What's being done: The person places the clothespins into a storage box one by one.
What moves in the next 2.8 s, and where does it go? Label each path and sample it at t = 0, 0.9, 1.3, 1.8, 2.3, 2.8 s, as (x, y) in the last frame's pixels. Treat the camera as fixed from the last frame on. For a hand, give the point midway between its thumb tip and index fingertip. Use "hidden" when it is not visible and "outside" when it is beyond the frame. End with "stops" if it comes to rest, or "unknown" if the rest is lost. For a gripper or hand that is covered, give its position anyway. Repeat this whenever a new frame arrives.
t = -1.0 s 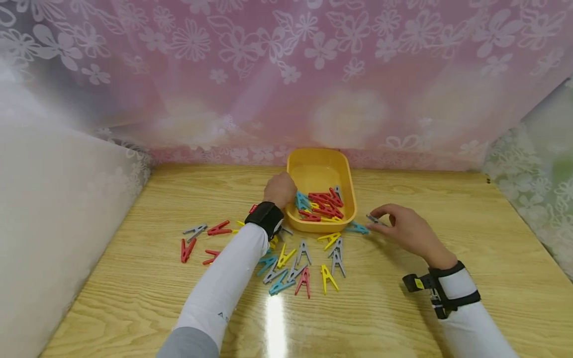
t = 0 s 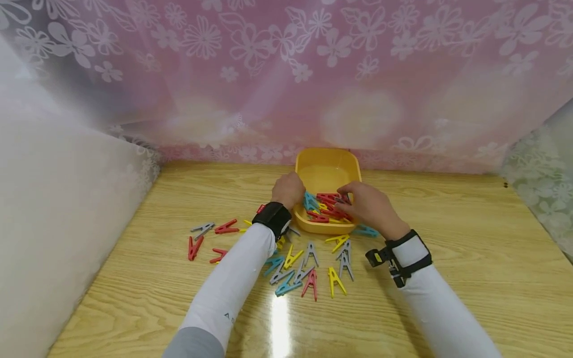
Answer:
blue clothespin: (367, 231) (367, 231) (366, 230) (367, 228) (387, 206) (370, 182)
right hand: (341, 200) (377, 199) (366, 221) (358, 225) (380, 202) (363, 177)

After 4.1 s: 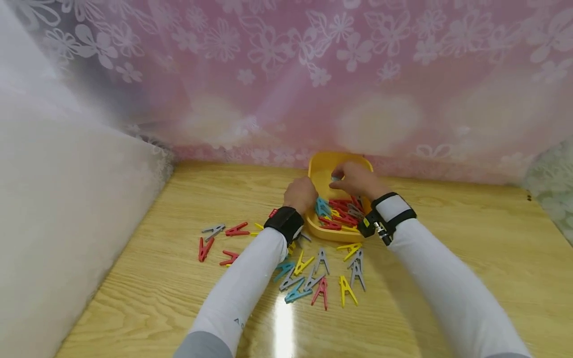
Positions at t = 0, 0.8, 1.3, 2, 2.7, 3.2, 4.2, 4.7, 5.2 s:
gray clothespin: (357, 272) (357, 272) (357, 272) (357, 272) (364, 271) (371, 277) (338, 194) stops
right hand: (334, 181) (342, 179) (361, 236) (363, 279) (373, 284) (382, 288) (359, 193) (378, 207) (378, 257)

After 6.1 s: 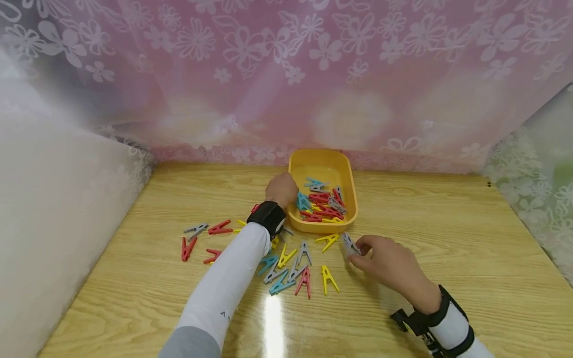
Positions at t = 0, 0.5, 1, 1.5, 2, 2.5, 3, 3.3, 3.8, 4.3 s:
gray clothespin: (351, 245) (351, 184) (331, 185) (328, 172) stops
yellow clothespin: (329, 278) (329, 278) (329, 278) (329, 278) (329, 278) (329, 277) (335, 266) (349, 211) (339, 178) (328, 177)
right hand: (355, 254) (354, 194) (341, 181) (352, 191) (352, 231) (333, 286) (340, 277) (354, 222) (342, 186) (347, 184)

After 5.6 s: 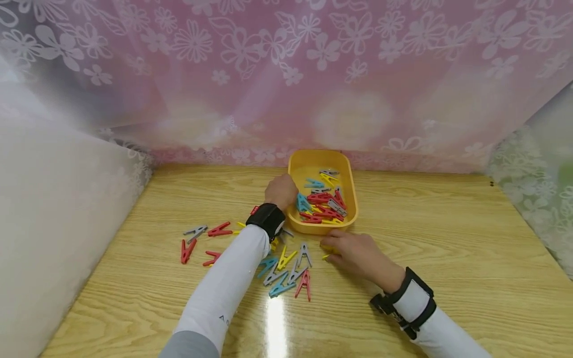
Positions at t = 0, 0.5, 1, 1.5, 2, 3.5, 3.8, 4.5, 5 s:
yellow clothespin: (328, 253) (347, 206) (327, 186) stops
red clothespin: (304, 284) (304, 284) (304, 284) (304, 284) (304, 287) (314, 282) (328, 239) (325, 193) (322, 194)
right hand: (327, 253) (345, 208) (336, 187) (335, 213) (310, 286) (308, 291) (321, 243) (330, 189) (321, 229)

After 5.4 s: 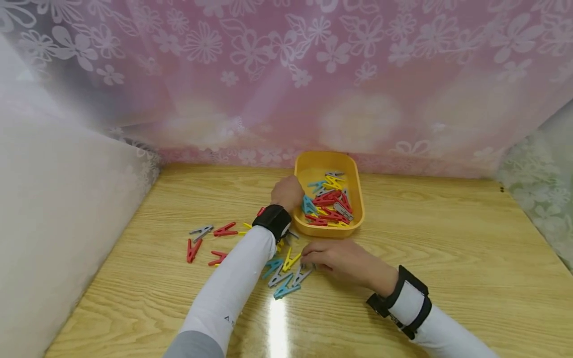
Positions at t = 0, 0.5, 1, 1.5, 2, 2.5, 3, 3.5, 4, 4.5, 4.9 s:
gray clothespin: (309, 259) (309, 253) (314, 252) (318, 257) (346, 180) (334, 188) stops
gray clothespin: (302, 276) (302, 276) (302, 276) (302, 276) (302, 276) (302, 276) (302, 276) (305, 280) (316, 264) (333, 187) (321, 185)
right hand: (313, 266) (314, 263) (321, 262) (328, 263) (350, 189) (343, 182) (326, 231) (310, 279) (325, 263) (339, 190) (331, 183)

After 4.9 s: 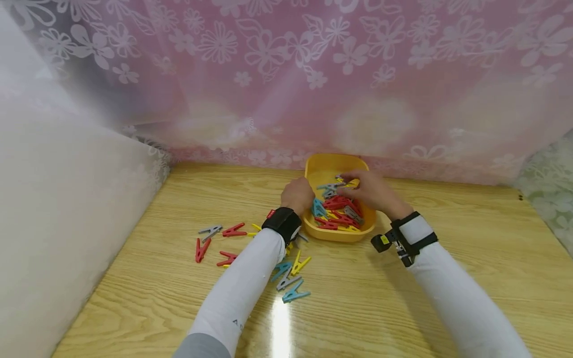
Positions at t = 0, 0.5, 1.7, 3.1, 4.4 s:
blue clothespin: (295, 293) (295, 293) (297, 294) (326, 186) (326, 187)
right hand: (343, 186) (341, 205) (310, 293) (337, 187) (319, 263)

